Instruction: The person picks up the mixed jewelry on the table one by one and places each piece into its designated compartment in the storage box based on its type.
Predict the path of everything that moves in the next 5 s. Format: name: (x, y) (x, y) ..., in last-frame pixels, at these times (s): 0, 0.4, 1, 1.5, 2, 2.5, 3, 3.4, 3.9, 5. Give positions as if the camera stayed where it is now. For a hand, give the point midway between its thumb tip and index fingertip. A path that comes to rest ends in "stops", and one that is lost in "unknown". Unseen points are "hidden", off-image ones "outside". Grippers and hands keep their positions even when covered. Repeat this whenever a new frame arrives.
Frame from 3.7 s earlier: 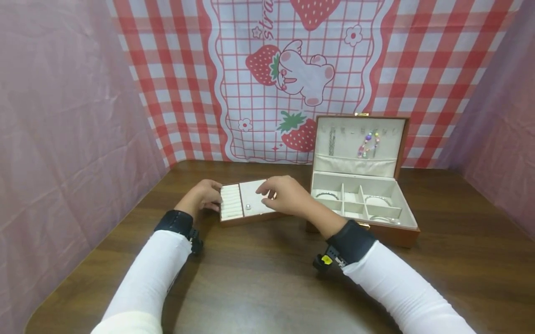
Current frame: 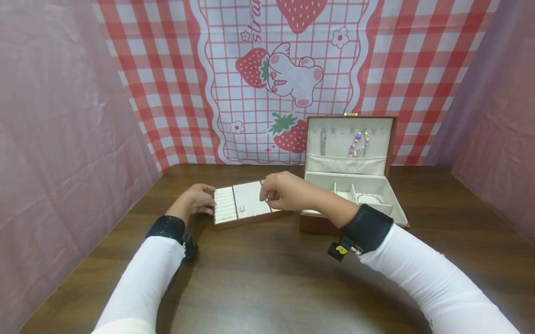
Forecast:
pearl stud earring: (267, 199) (253, 195) (247, 202) (247, 205) (246, 206) (246, 207) (246, 208) (246, 208) (246, 208) hidden
left hand: (221, 197) (221, 197) (221, 197) (221, 197) (221, 196) (221, 197) (221, 196) (220, 196) (224, 190) (269, 194)
right hand: (271, 201) (257, 196) (253, 201) (251, 205) (250, 206) (250, 206) (255, 198) (275, 205) (305, 212) (371, 247)

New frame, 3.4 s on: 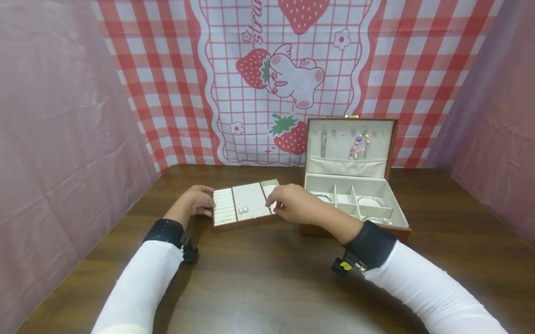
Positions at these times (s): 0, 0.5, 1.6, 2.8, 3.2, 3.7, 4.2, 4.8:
silver ring: (362, 249) (362, 249) (363, 251) (355, 236) (327, 201) (315, 188) (312, 186) (310, 189)
left hand: (220, 198) (224, 191) (269, 196) (297, 196) (311, 186) (318, 191) stops
right hand: (276, 207) (306, 215) (372, 250) (359, 236) (333, 204) (319, 189) stops

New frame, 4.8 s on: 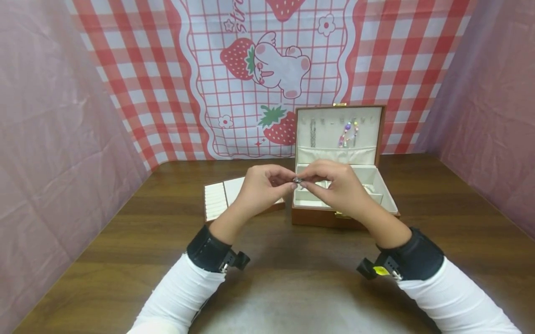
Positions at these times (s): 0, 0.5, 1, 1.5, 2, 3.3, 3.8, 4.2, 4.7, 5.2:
silver ring: (298, 180) (299, 177) (299, 178) (299, 178) (298, 179) (256, 194) (235, 197) (223, 202) (218, 211) (215, 213)
left hand: (301, 183) (296, 178) (270, 174) (240, 170) (220, 177) (211, 195) stops
right hand: (305, 181) (308, 177) (308, 178) (307, 178) (307, 179) (262, 193) (240, 195) (228, 201) (223, 208) (221, 211)

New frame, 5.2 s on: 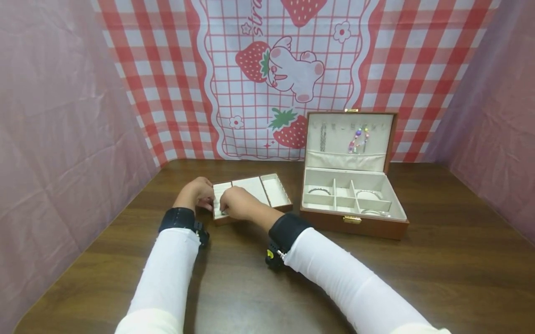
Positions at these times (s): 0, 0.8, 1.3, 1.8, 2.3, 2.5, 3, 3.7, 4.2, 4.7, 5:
pearl stud earring: (246, 203) (246, 203) (246, 203) (246, 203) (246, 203) (246, 203) (240, 198) (231, 187) (236, 181) (253, 181) (263, 182)
silver ring: (223, 212) hidden hidden (226, 213) (226, 213) (226, 213) (219, 207) (210, 195) (214, 190) (229, 190) (239, 190)
brown jewelry tray with cream lining: (252, 196) (252, 196) (252, 196) (252, 196) (252, 196) (251, 197) (247, 192) (239, 181) (246, 175) (262, 173) (273, 174)
left hand: (219, 194) (218, 194) (219, 194) (219, 193) (221, 197) (220, 197) (214, 191) (206, 179) (211, 172) (225, 170) (235, 168)
right hand: (231, 210) (228, 215) (230, 217) (257, 185) (285, 186) (287, 189) (285, 183) (286, 177) (289, 167) (306, 168) (318, 169)

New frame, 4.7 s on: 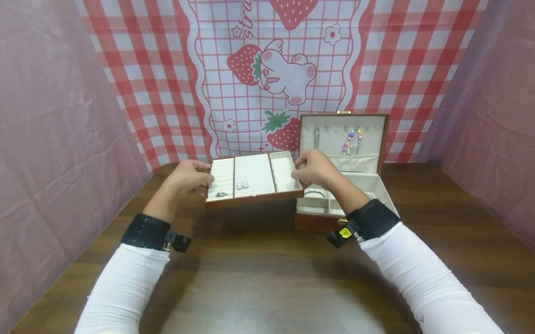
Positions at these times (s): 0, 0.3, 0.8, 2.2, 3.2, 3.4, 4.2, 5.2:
pearl stud earring: (246, 185) (256, 186) (277, 186) (344, 187) (340, 194) (340, 195) (338, 201) (338, 203)
silver ring: (222, 194) (232, 194) (252, 194) (316, 193) (314, 198) (314, 200) (313, 206) (314, 207)
brown jewelry tray with cream lining: (254, 177) (265, 178) (285, 179) (353, 181) (348, 189) (348, 189) (347, 196) (346, 197)
left hand: (218, 174) (228, 172) (247, 170) (308, 170) (308, 177) (309, 180) (305, 186) (307, 171)
right hand: (299, 171) (311, 171) (333, 174) (400, 182) (393, 192) (392, 192) (389, 198) (384, 178)

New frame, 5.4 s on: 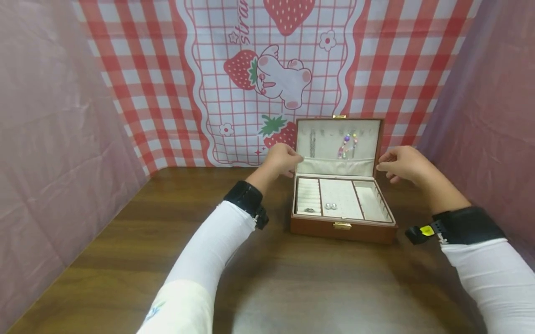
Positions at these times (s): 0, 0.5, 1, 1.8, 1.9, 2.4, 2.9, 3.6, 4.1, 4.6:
brown jewelry box lid with gold clasp: (338, 148) (338, 147) (337, 147) (342, 150) (343, 150) (343, 159) (345, 175) (343, 190) stops
left hand: (305, 159) (306, 130) (307, 124) (303, 125) (303, 128) (302, 146) (302, 175) (300, 203) (300, 207) (306, 207)
right hand: (382, 165) (389, 129) (389, 117) (397, 125) (398, 129) (403, 149) (402, 177) (397, 206) (396, 211) (391, 209)

